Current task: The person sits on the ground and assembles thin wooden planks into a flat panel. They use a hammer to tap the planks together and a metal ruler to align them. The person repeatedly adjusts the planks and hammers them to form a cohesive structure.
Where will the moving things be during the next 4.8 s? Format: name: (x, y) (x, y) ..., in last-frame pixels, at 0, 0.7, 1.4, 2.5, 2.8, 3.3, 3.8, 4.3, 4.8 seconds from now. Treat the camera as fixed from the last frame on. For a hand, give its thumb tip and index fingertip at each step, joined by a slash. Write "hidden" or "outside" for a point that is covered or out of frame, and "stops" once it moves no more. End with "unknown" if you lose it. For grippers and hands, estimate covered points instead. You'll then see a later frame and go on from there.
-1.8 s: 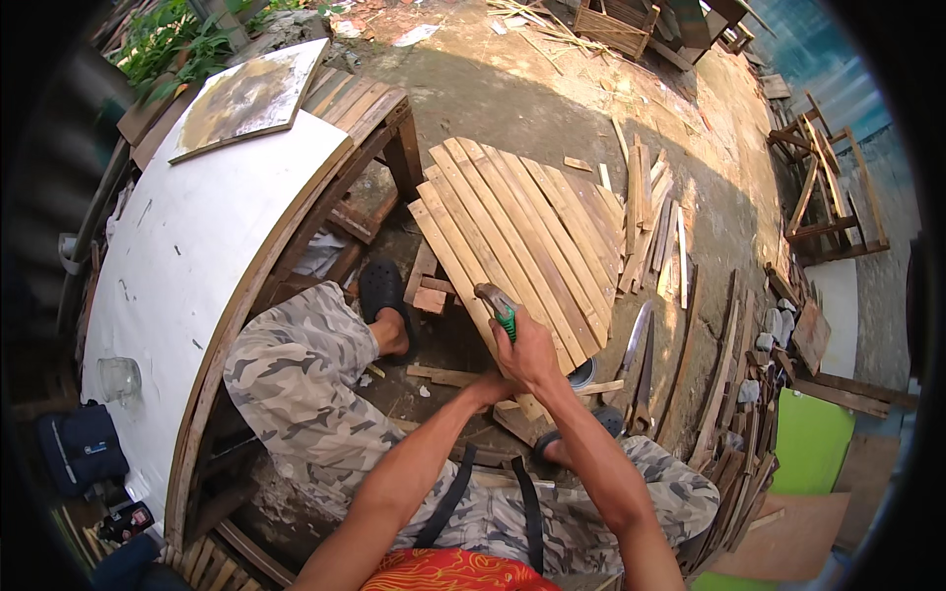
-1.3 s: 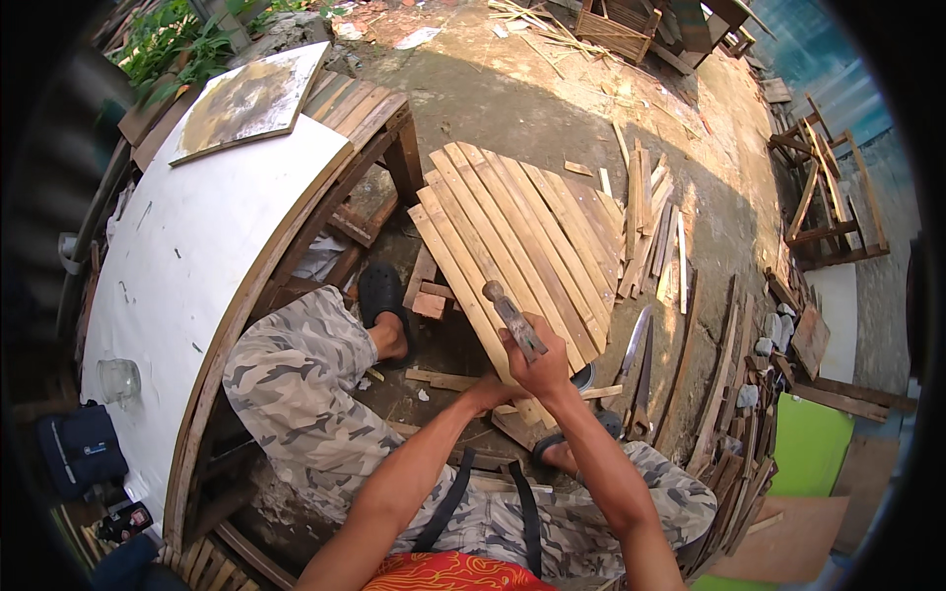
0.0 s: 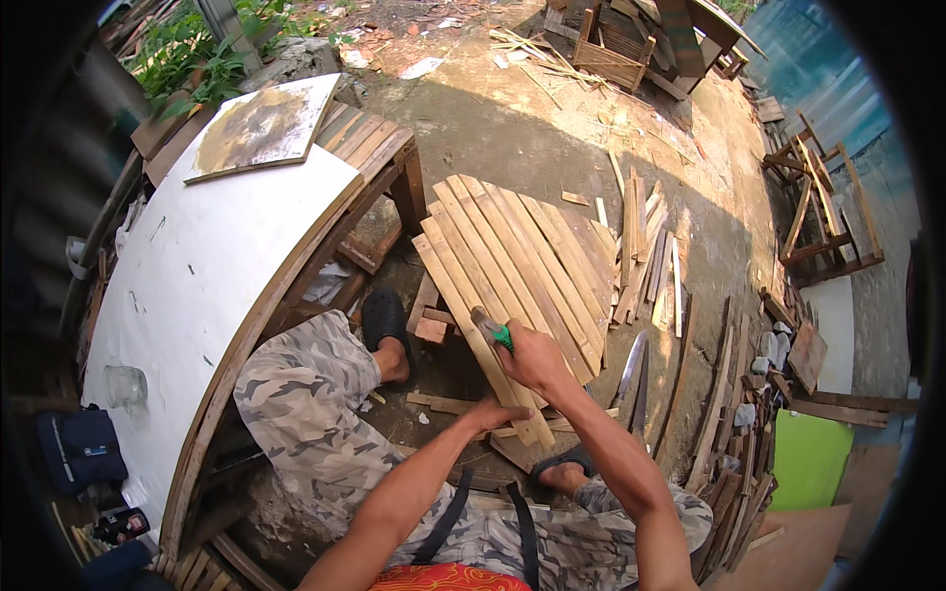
slatted wooden panel: (514, 284) (515, 287) (516, 281) (514, 286) (514, 288) (546, 252) (534, 276) (544, 275) (542, 273)
green-handled claw hammer: (497, 332) (508, 341) (530, 342) (567, 433) (558, 431) (664, 338) (661, 367) (656, 379) (602, 379)
small wooden stool: (430, 318) (430, 318) (430, 318) (430, 318) (430, 318) (506, 324) (510, 362) stops
left hand: (532, 414)/(529, 400) (533, 420)/(527, 406) (532, 415)/(529, 402) (421, 275)/(405, 286) (432, 274)/(424, 296) (476, 289)/(483, 318) (479, 338)/(467, 349) (515, 294)/(499, 263) (525, 296)/(512, 264)
right hand: (498, 352)/(511, 341) (506, 358)/(517, 347) (496, 343)/(508, 335) (544, 423)/(551, 426) (533, 424)/(548, 426) (639, 343)/(650, 340) (646, 359)/(646, 361) (649, 359)/(650, 367) (591, 380)/(591, 384)

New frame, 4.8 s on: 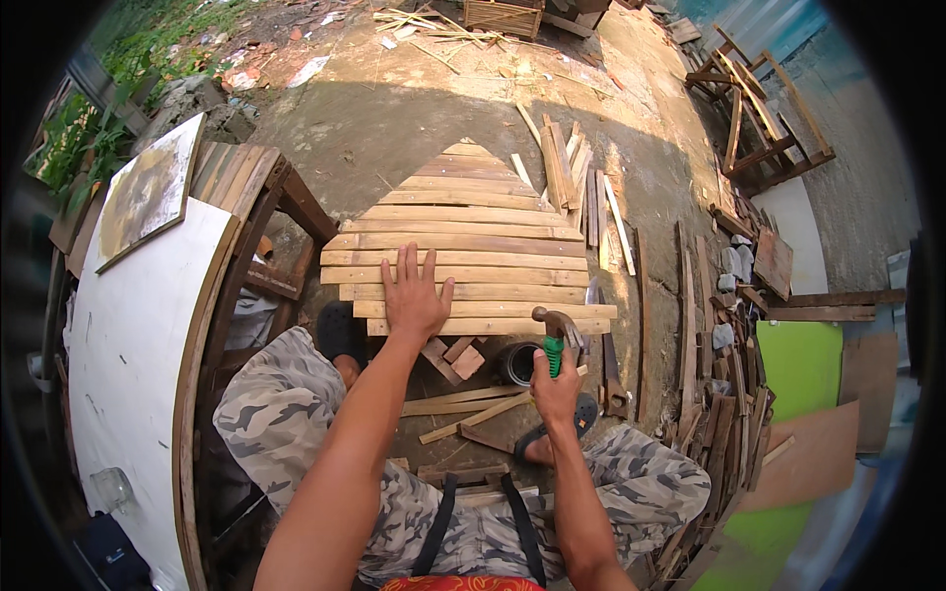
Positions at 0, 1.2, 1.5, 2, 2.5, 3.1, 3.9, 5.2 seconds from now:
green-handled claw hammer: (554, 346) (602, 374) (533, 353) (544, 362) (506, 336) (541, 342) (613, 324) (604, 333)
right hand: (541, 351)/(544, 353) (564, 353)/(552, 358) (505, 356)/(505, 364) (518, 347)/(520, 355) (496, 339)/(507, 348) (501, 340)/(514, 342) (591, 310)/(601, 316) (593, 314)/(589, 324)

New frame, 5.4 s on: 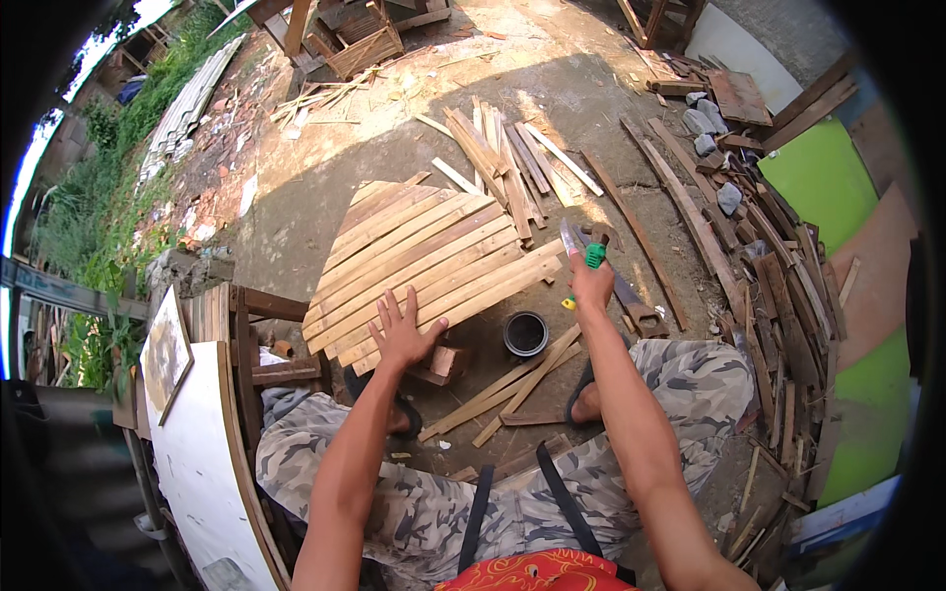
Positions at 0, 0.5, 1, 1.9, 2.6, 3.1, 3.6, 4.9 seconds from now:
slatted wooden panel: (417, 269) (414, 270) (414, 270) (415, 265) (420, 262) (421, 264) (420, 262) (436, 281)
green-handled claw hammer: (594, 256) (632, 262) (596, 272) (601, 285) (608, 283) (614, 286) (604, 283) (564, 319)
left hand: (447, 322)/(409, 288) (479, 342)/(446, 305) (475, 380)/(451, 338) (351, 341)/(356, 340) (358, 352)/(363, 344) (356, 345)/(366, 341) (336, 329)/(358, 320) (353, 375)/(362, 370)
right hand: (570, 249)/(578, 259) (613, 278)/(627, 270) (599, 297)/(611, 284) (608, 311)/(619, 295) (614, 311)/(625, 291) (619, 311)/(627, 293) (606, 308)/(620, 291) (544, 305)/(544, 313)

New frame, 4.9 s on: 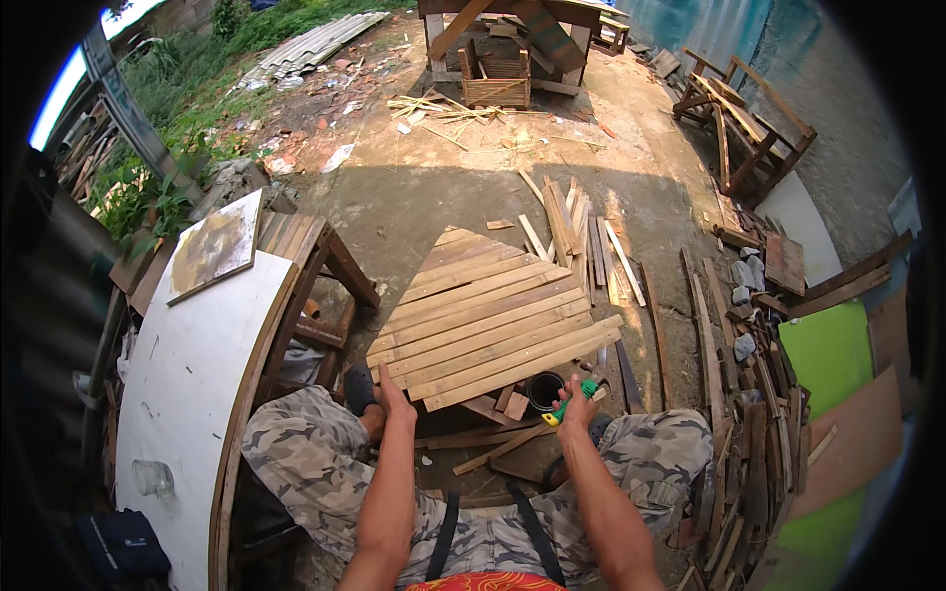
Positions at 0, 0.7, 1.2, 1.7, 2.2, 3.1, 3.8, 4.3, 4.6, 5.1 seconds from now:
slatted wooden panel: (485, 318) (492, 325) (486, 308) (474, 295) (463, 292) (468, 291) (465, 301) (463, 310) stops
green-handled claw hammer: (585, 392) (540, 421) (535, 392) (530, 373) (523, 378) (591, 395) (620, 426) (608, 435) (615, 454) (619, 466)
small wooden stool: (501, 405) (501, 408) (497, 380) (492, 365) (490, 364) stops
bunch of thin wooden slats: (500, 442) (500, 442) (500, 442) (500, 442) (500, 442) (500, 442) (500, 442) (516, 432) stops
left hand: (379, 361)/(385, 362) (404, 321)/(387, 324) (383, 298)/(380, 312) (362, 308)/(369, 316) (421, 356)/(418, 360) (428, 357)/(429, 363) (413, 361)/(420, 371) (443, 442)/(429, 435) (464, 467)/(457, 447) (482, 481)/(479, 463)
right hand: (575, 373)/(571, 381) (520, 414)/(525, 424) (516, 385)/(522, 393) (511, 369)/(512, 378) (501, 375)/(506, 379) (575, 388)/(571, 390) (609, 443)/(623, 437) (602, 455)/(622, 446) (608, 469)/(627, 461) (612, 483)/(631, 476)

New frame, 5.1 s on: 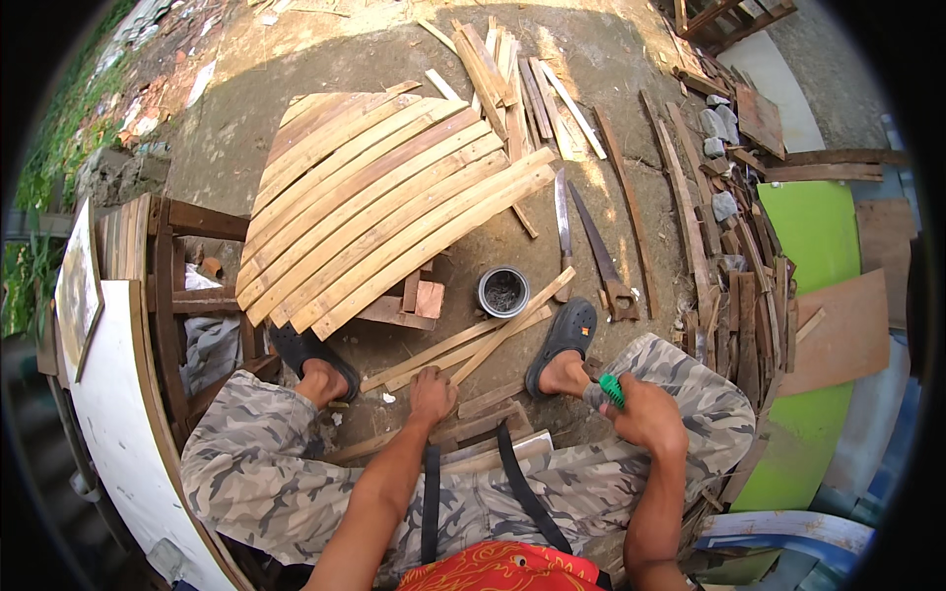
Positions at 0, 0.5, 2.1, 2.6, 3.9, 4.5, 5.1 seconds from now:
slatted wooden panel: (378, 207) (378, 207) (373, 198) (369, 189) (378, 206) (368, 212) (367, 221)
green-handled claw hammer: (610, 387) (596, 392) (544, 367) (537, 356) (483, 371) (475, 357) (477, 367)
left hand: (455, 397)/(446, 376) (442, 381)/(442, 357) (288, 321)/(312, 282) (283, 294)/(309, 258) (250, 326)/(259, 316) (288, 257)/(246, 260) (283, 264)/(243, 268)
right hand: (605, 411)/(626, 397) (593, 414)/(613, 396) (549, 379)/(554, 370) (546, 367)/(546, 355) (477, 378)/(495, 373) (474, 361)/(491, 360) (598, 307)/(613, 297)

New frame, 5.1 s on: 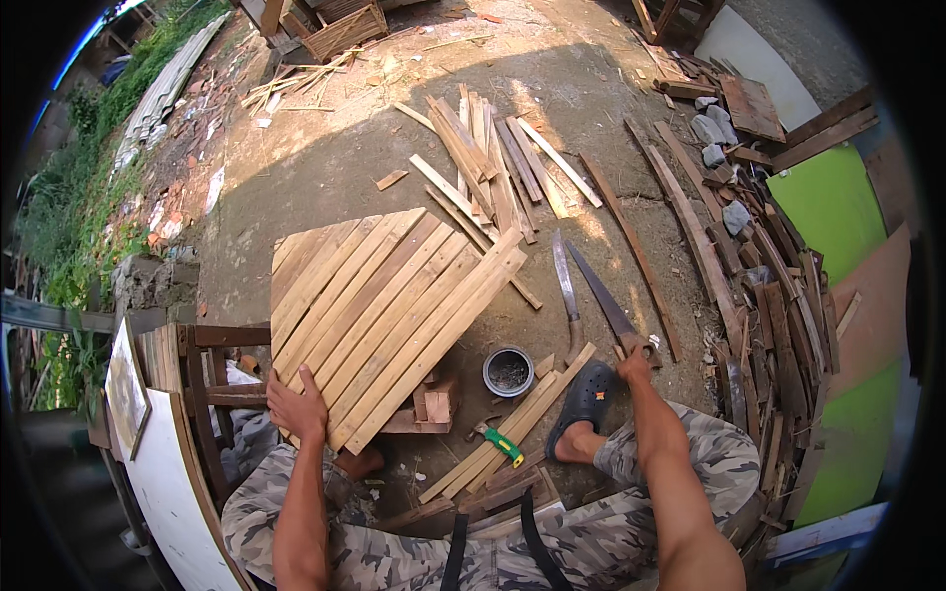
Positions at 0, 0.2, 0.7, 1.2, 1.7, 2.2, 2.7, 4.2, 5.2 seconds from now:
slatted wooden panel: (377, 318) (379, 320) (380, 316) (383, 306) (364, 325) (360, 331) (361, 344) (352, 350) (355, 349)
hand saw with wooden handle: (609, 306) (608, 306) (613, 283) (615, 304) (608, 322) (606, 332) (641, 284) (449, 395) (448, 396)
left hand: (303, 368)/(270, 373) (303, 369)/(271, 372) (303, 354)/(273, 361) (301, 352)/(291, 364) (301, 385)/(294, 399) (359, 327)/(344, 302) (415, 216)/(394, 235) (447, 370)/(419, 339) (439, 361)/(421, 338)
right hand: (621, 360)/(637, 345) (619, 361)/(640, 340) (632, 304)/(634, 292) (662, 345)/(663, 305) (639, 339)/(642, 309) (634, 366)/(637, 331) (669, 372)/(675, 339) (489, 458)/(501, 426) (476, 454)/(485, 427)

